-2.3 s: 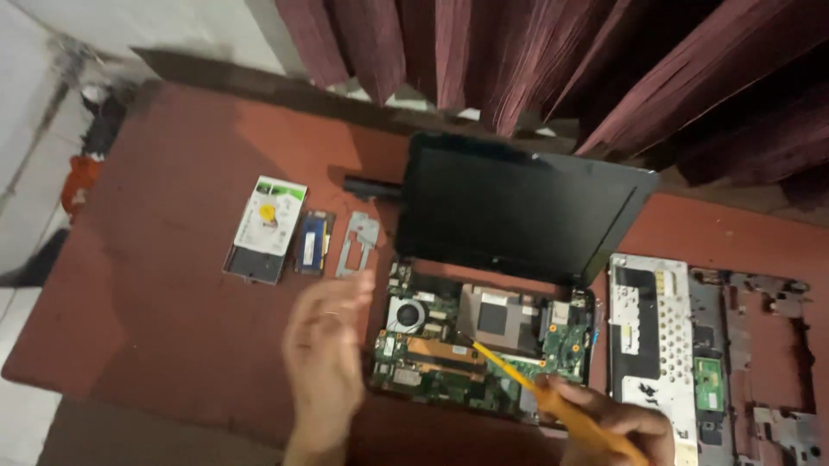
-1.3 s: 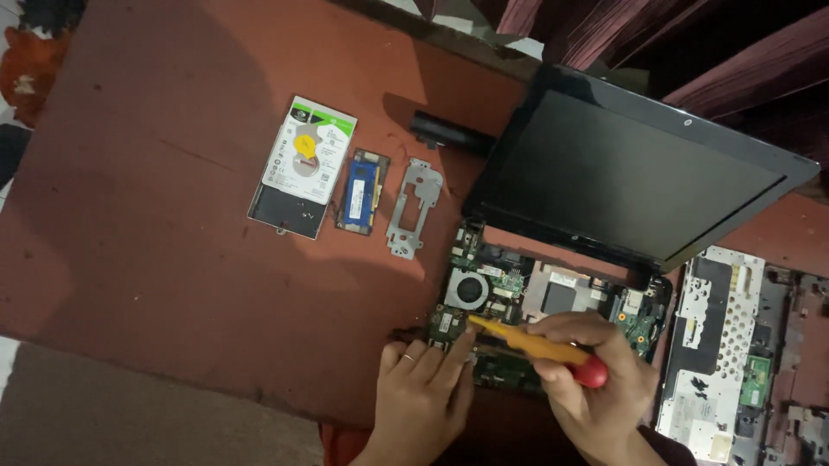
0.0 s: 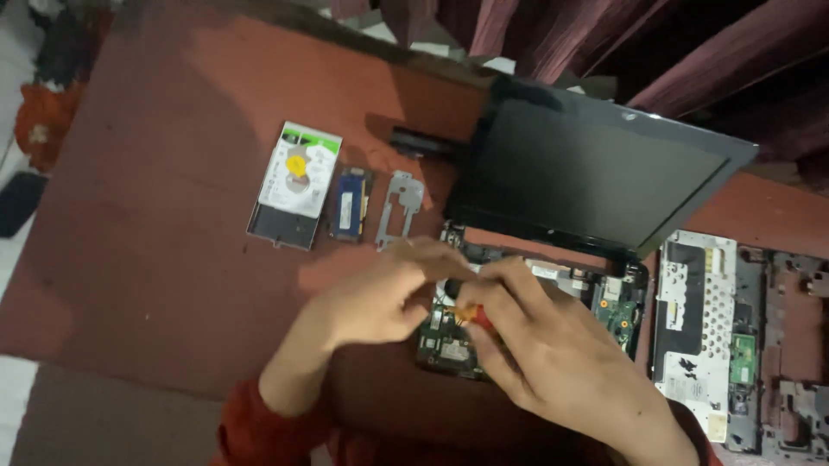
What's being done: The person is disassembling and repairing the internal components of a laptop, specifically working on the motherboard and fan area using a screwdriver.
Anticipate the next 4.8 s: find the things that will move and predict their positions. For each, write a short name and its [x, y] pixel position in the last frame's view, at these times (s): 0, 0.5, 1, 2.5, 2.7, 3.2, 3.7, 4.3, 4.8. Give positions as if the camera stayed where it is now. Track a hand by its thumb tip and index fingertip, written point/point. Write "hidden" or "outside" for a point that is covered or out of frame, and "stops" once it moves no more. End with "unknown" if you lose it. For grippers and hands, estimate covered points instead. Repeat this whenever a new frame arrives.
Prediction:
yellow screwdriver with red cap: [471, 313] [504, 327] [494, 326] [502, 337] [497, 333] [495, 332] [485, 335] [483, 316] [491, 348]
left hand: [427, 303]/[478, 287] [492, 333]/[492, 312] [479, 312]/[492, 323] [483, 310]/[498, 317] [474, 318]/[506, 308] [481, 315]/[500, 313] [473, 343]/[485, 319] [463, 313]/[484, 323] [482, 348]/[480, 347]
right hand: [469, 337]/[466, 302] [476, 319]/[506, 320] [523, 346]/[486, 332] [506, 350]/[485, 313] [481, 352]/[487, 315] [482, 370]/[464, 311] [468, 352]/[487, 310] [488, 349]/[463, 322] [449, 367]/[460, 329]

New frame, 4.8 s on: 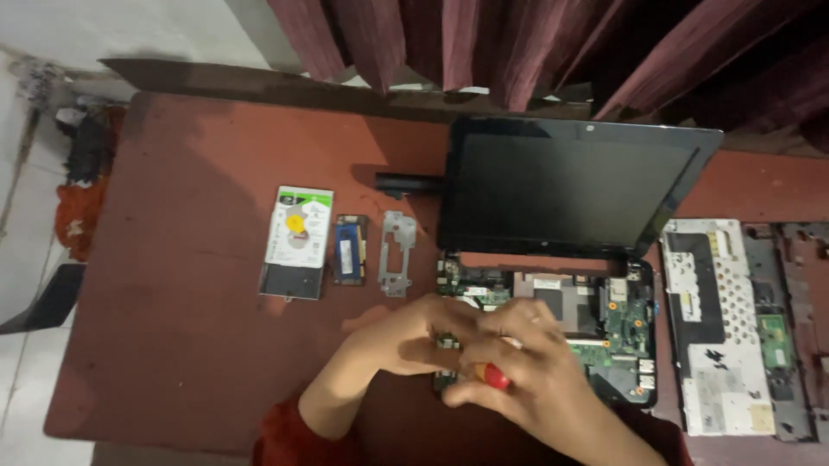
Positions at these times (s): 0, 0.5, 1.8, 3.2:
yellow screwdriver with red cap: [488, 373] hidden [502, 326] [680, 333]
left hand: [482, 373]/[482, 372] [462, 354]/[494, 365] [407, 348]/[410, 338] [433, 317]/[424, 314]
right hand: [452, 397]/[457, 359] [480, 422]/[438, 406] [486, 320]/[514, 297] [675, 313]/[720, 299]

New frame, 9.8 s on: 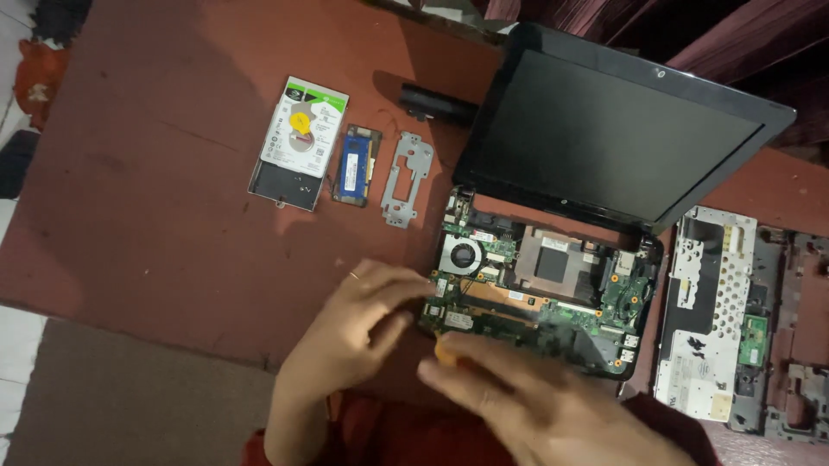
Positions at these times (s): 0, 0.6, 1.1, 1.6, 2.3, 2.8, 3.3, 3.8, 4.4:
yellow screwdriver with red cap: [449, 355] [475, 351] [473, 355] [472, 362] [471, 353] [468, 357] [466, 360] [675, 377] [679, 362]
left hand: [407, 312]/[434, 290] [461, 352]/[465, 344] [468, 361]/[474, 339] [437, 401]/[488, 309] [454, 381]/[490, 292] [464, 346]/[486, 357] [423, 362]/[453, 339] [368, 299]/[367, 275] [390, 305]/[393, 292]
right hand: [469, 442]/[431, 365] [470, 389]/[444, 306] [424, 406]/[484, 326] [454, 390]/[481, 352] [461, 369]/[488, 359] [500, 409]/[463, 417] [436, 444]/[457, 426] [726, 383]/[728, 335] [698, 331]/[705, 320]

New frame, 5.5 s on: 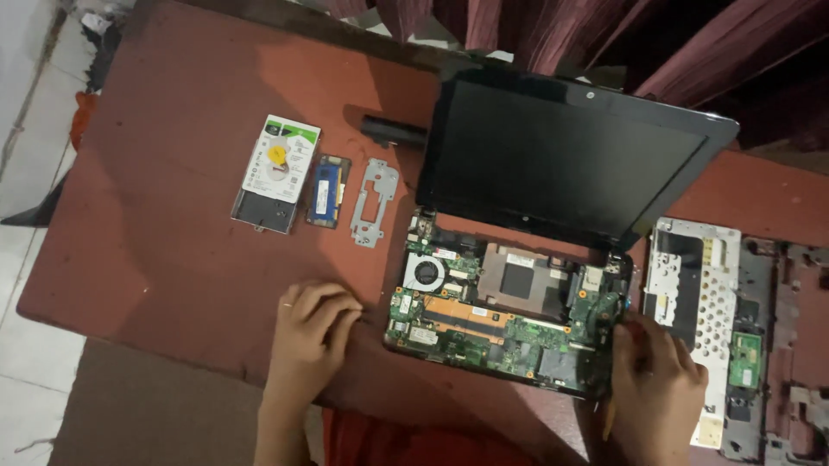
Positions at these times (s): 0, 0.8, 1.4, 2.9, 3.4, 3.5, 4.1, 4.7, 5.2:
yellow screwdriver with red cap: [614, 395] [627, 349] [627, 349] [627, 349] [627, 349] [627, 349] [627, 349] [627, 349] [621, 375]
left hand: [354, 307]/[356, 308] [554, 396]/[546, 397] [552, 387]/[542, 381] [546, 378]/[539, 384] [535, 383]/[533, 388] [535, 384]/[532, 387] [535, 383]/[530, 388] [535, 385]/[533, 385] [368, 313]/[364, 303]
right hand: [623, 332]/[631, 316] [559, 404]/[566, 389] [572, 396]/[577, 382] [561, 387]/[562, 379] [559, 386]/[559, 381] [559, 386]/[559, 383] [560, 387]/[557, 388] [554, 388]/[552, 379] [636, 373]/[658, 340]

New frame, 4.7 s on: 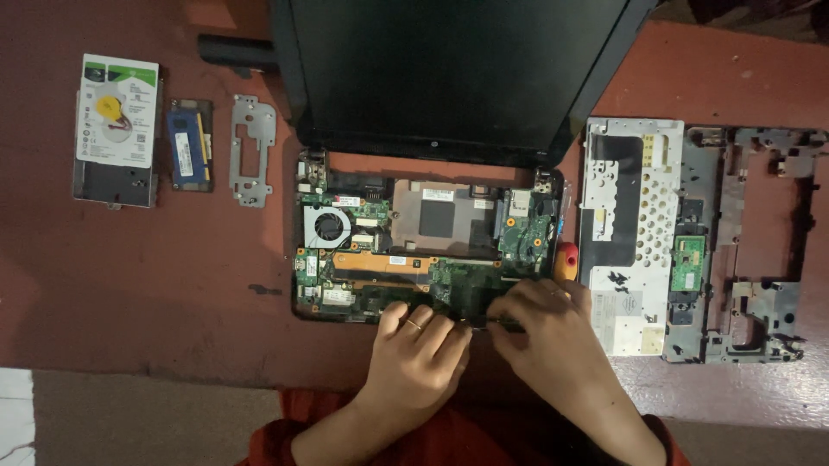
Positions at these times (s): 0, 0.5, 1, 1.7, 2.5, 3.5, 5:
yellow screwdriver with red cap: [566, 272] [562, 302] [594, 290] [612, 280] [546, 381] [570, 432] [534, 377]
left hand: [463, 332]/[463, 332] [263, 286]/[258, 275] [276, 273]/[275, 278] [281, 258]/[280, 261] [364, 302]/[377, 307] [408, 355]/[429, 340] [443, 343]/[483, 327]
right hand: [494, 327]/[491, 317] [577, 298]/[600, 258] [579, 302]/[640, 235] [594, 291]/[661, 229] [629, 406]/[617, 366] outside/[617, 437] [523, 383]/[561, 404]

